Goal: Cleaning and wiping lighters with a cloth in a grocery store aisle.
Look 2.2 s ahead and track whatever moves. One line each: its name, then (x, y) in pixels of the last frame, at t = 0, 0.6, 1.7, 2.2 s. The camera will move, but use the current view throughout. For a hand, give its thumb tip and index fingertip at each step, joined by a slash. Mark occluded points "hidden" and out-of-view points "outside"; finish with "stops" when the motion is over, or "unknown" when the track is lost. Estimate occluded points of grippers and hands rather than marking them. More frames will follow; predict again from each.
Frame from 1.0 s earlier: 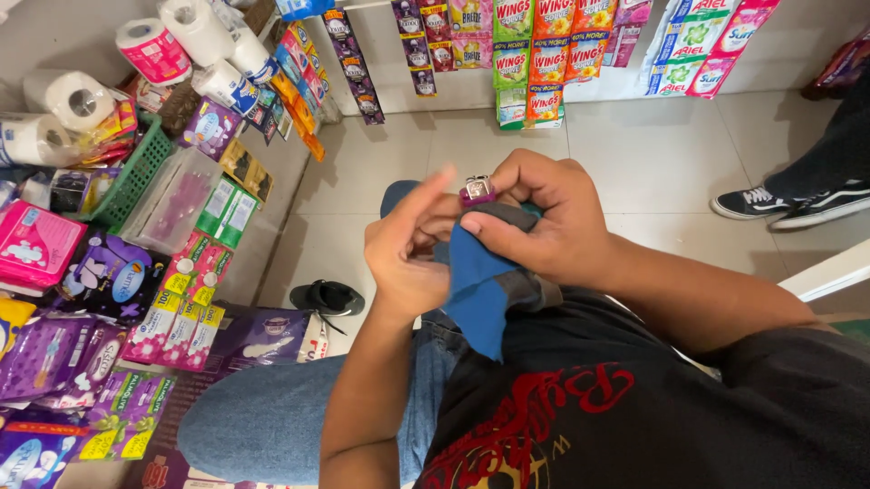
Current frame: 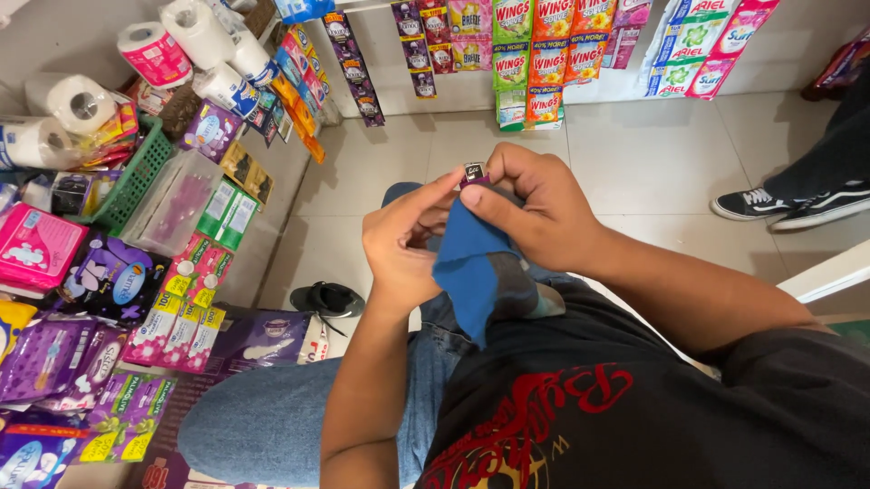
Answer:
purple lighter with metal top: (473, 178) (478, 182) (495, 211) (493, 236)
left hand: (480, 228)/(453, 169) (486, 233)/(458, 168) (488, 238)/(470, 200) (489, 240)/(482, 213)
right hand: (471, 200)/(493, 200) (477, 199)/(494, 198) (476, 233)/(514, 213) (471, 241)/(503, 222)

